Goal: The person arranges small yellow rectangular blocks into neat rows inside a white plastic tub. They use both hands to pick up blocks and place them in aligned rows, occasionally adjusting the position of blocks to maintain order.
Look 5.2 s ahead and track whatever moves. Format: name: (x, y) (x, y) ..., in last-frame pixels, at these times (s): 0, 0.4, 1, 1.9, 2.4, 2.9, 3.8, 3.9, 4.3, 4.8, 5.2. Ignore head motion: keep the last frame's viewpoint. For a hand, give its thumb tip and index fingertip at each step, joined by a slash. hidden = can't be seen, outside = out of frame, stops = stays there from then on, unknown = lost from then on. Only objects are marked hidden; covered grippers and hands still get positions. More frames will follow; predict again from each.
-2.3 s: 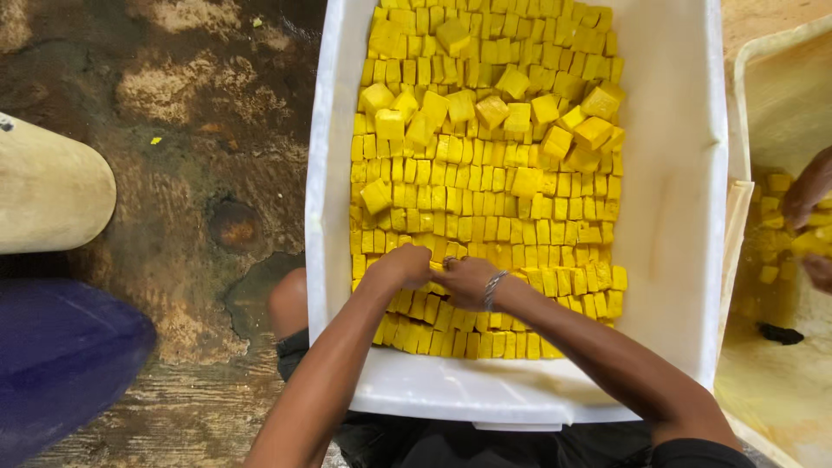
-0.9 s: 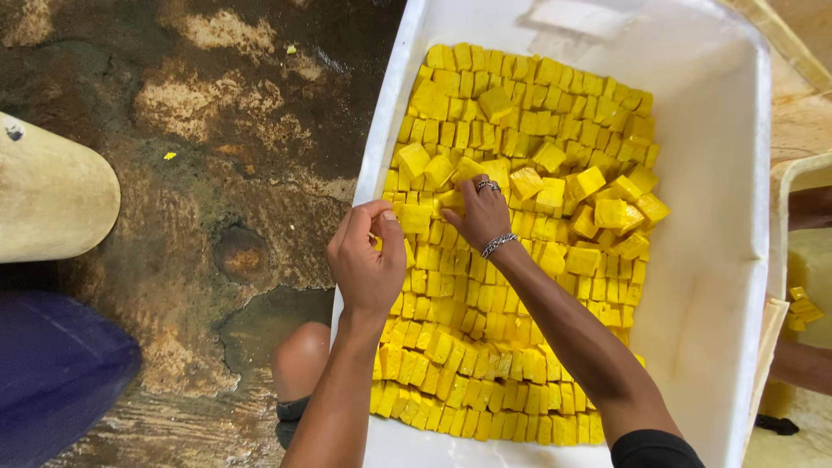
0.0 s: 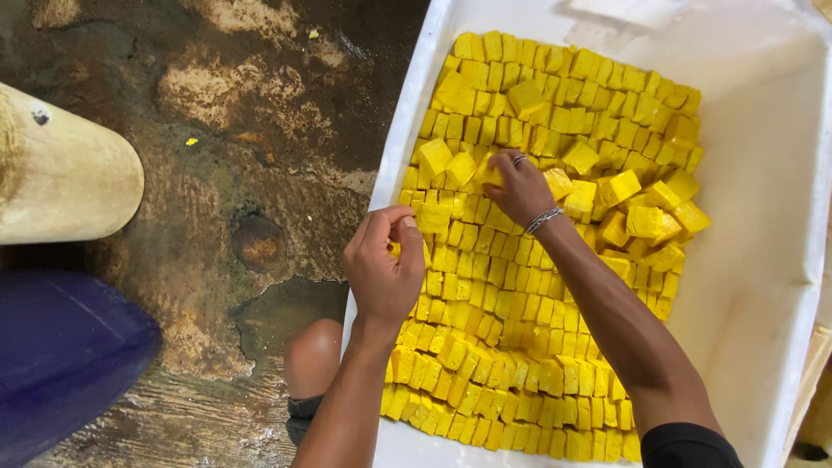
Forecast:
stack of yellow blocks: (491, 172) (461, 166) (427, 203) (434, 230) (443, 252) (443, 289) (442, 352) (445, 350) (453, 359) stops
stack of yellow blocks: hidden hidden hidden hidden hidden hidden hidden hidden (620, 233) (627, 219) (641, 193)
left hand: (409, 218)/(409, 210) (392, 212)/(395, 208) (382, 204)/(388, 201) (369, 195)/(377, 189) (386, 195)/(394, 191) (473, 280)/(458, 266) (473, 317)/(438, 321) (476, 318)/(441, 321) (519, 246)/(506, 233) (508, 243)/(496, 228) (506, 243)/(495, 228)
right hand: (486, 186)/(494, 162) (450, 180)/(466, 156) (430, 225)/(430, 190) (414, 251)/(457, 209) (442, 274)/(468, 220) (419, 321)/(404, 302) (442, 360)/(447, 332) (458, 345)/(459, 331) (601, 249)/(628, 236) (622, 217)/(638, 202) (625, 208)/(646, 187)

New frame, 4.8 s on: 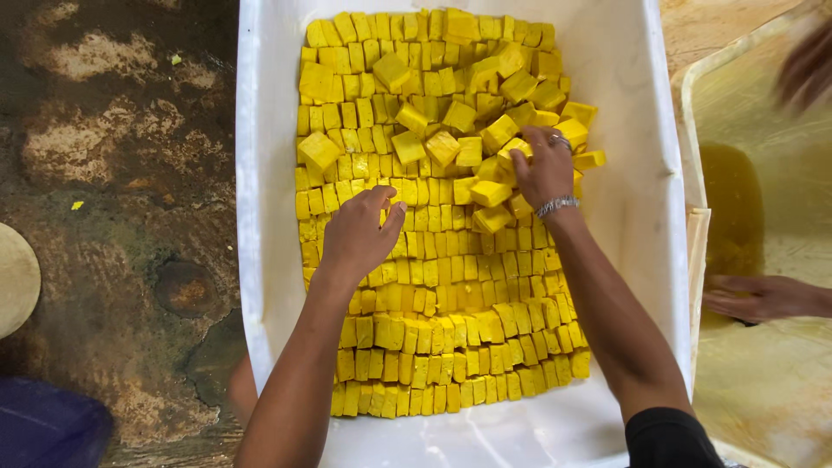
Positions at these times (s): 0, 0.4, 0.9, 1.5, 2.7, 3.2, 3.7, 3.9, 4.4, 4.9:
stack of yellow blocks: (516, 153) (521, 126) (466, 107) (438, 128) (547, 272) (546, 279) (567, 285) (567, 285) hidden hidden
stack of yellow blocks: hidden hidden hidden hidden hidden hidden (494, 200) (485, 218) (487, 195) (484, 212)
left hand: (402, 205)/(391, 195) (401, 205)/(390, 195) (398, 203)/(387, 191) (391, 195)/(382, 184) (493, 259)/(490, 256) (548, 287)/(540, 273) (463, 253)/(455, 238) (426, 230)/(419, 218) (407, 202)/(400, 187) (405, 201)/(397, 185)
right hand: (512, 153)/(522, 135) (513, 144)/(525, 119) (466, 124)/(476, 96) (437, 161)/(440, 114) (565, 283)/(539, 266) (565, 292)/(547, 281) (494, 217)/(516, 191) (470, 229)/(497, 202) (484, 210)/(493, 185) (468, 230)/(493, 204)

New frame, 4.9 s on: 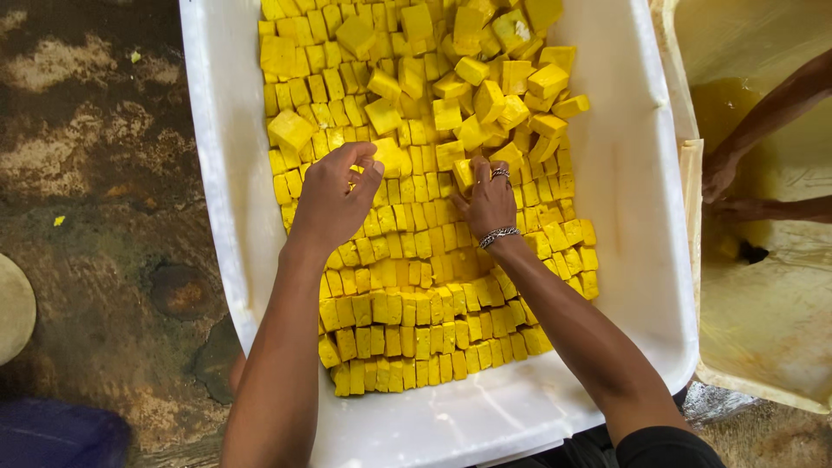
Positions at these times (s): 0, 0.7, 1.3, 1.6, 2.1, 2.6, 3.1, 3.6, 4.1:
stack of yellow blocks: (468, 172) (460, 126) (385, 107) (391, 103) (478, 198) (495, 261) (484, 259) stops
stack of yellow blocks: hidden hidden hidden hidden hidden hidden hidden (494, 96) (465, 125)
left hand: (379, 163)/(371, 148) (345, 135)/(343, 124) (339, 125)/(338, 115) (340, 122)/(340, 111) (440, 184)/(436, 172) (493, 251)/(474, 256) (481, 279)/(464, 258) (455, 206)/(439, 187) (403, 152)/(391, 140)
right hand: (455, 194)/(477, 163) (452, 146)/(480, 107) (372, 154)/(392, 98) (384, 138)/(412, 81) (493, 230)/(477, 174) (514, 262)/(493, 251) (491, 247)/(484, 227) (483, 112)/(502, 98) (461, 145)/(472, 119)

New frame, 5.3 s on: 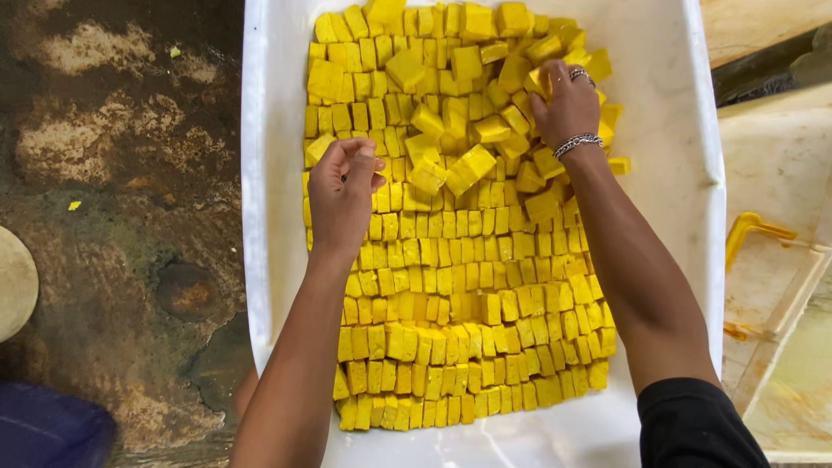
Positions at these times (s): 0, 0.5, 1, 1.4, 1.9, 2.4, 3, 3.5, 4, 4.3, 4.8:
stack of yellow blocks: (541, 82) (541, 102) (477, 149) (426, 157) (459, 284) (460, 318) (473, 314) stops
stack of yellow blocks: hidden hidden hidden hidden hidden hidden (566, 180) (575, 126) (546, 124) (537, 127) (537, 110)
small bunch of yellow blocks: hidden hidden hidden hidden hidden (423, 154) (423, 154) (423, 154) (419, 119) (421, 124) (421, 145)
left hand: (366, 145)/(377, 146) (372, 149)/(380, 151) (369, 142)/(378, 143) (373, 142)/(383, 143) (419, 176)/(418, 174) (453, 279)/(437, 292) (459, 289)/(440, 270) (437, 189)/(424, 181) (430, 118)/(399, 121) (423, 118)/(410, 102) (415, 129)/(405, 124)
right hand: (529, 95)/(546, 70) (532, 116)/(554, 89) (469, 171)/(492, 136) (425, 189)/(437, 147) (462, 290)/(438, 247) (465, 307)/(460, 281) (559, 191)/(581, 175) (566, 144)/(584, 119) (548, 149)/(544, 117) (545, 154)/(542, 119) (542, 138)/(548, 96)

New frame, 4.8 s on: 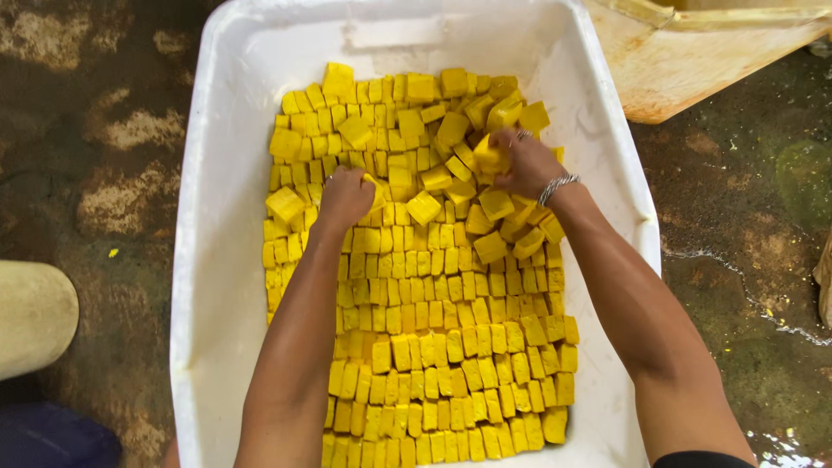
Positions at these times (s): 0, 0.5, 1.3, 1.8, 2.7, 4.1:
stack of yellow blocks: (490, 155) (478, 171) (493, 179) (416, 188) (339, 306) (347, 335)
small bunch of yellow blocks: (372, 192) (376, 195) (380, 191) (388, 201) (283, 277) (325, 333)
left hand: (371, 178)/(367, 175) (379, 203)/(372, 180) (387, 188)/(389, 169) (392, 216)/(406, 184) (306, 278)/(299, 253) (333, 320)/(325, 323)
right hand: (498, 181)/(499, 142) (472, 201)/(474, 160) (484, 204)/(504, 165) (415, 214)/(423, 175) (361, 328)/(346, 272) (357, 332)/(352, 309)

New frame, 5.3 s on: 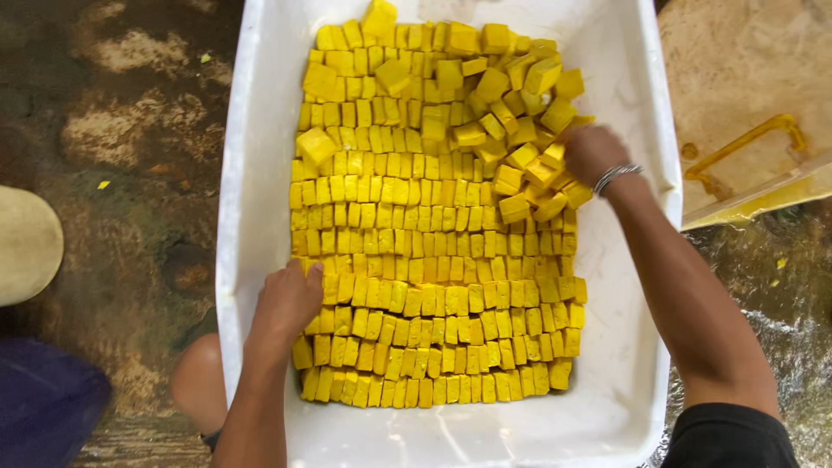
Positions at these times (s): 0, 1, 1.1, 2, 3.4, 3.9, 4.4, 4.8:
yellow block: (559, 153) (474, 159) (403, 189) (302, 269) hidden hidden hidden hidden
yellow block: hidden hidden hidden hidden hidden (487, 126) (470, 133) (470, 133)
yellow block: hidden hidden hidden hidden hidden (515, 214) (511, 209) (483, 188)
left hand: (315, 263)/(303, 274) (372, 269)/(341, 262) (381, 273)/(342, 263) (397, 281)/(348, 259) (363, 274)/(331, 275) (353, 279)/(320, 277) (353, 273)/(321, 268) (378, 266)/(342, 255)
right hand: (567, 148)/(559, 142) (495, 171)/(483, 144) (431, 200)/(415, 176) (314, 277)/(306, 265) (436, 124)/(441, 92) (481, 127)/(497, 125) (515, 222)/(506, 206) (482, 209)/(483, 186)

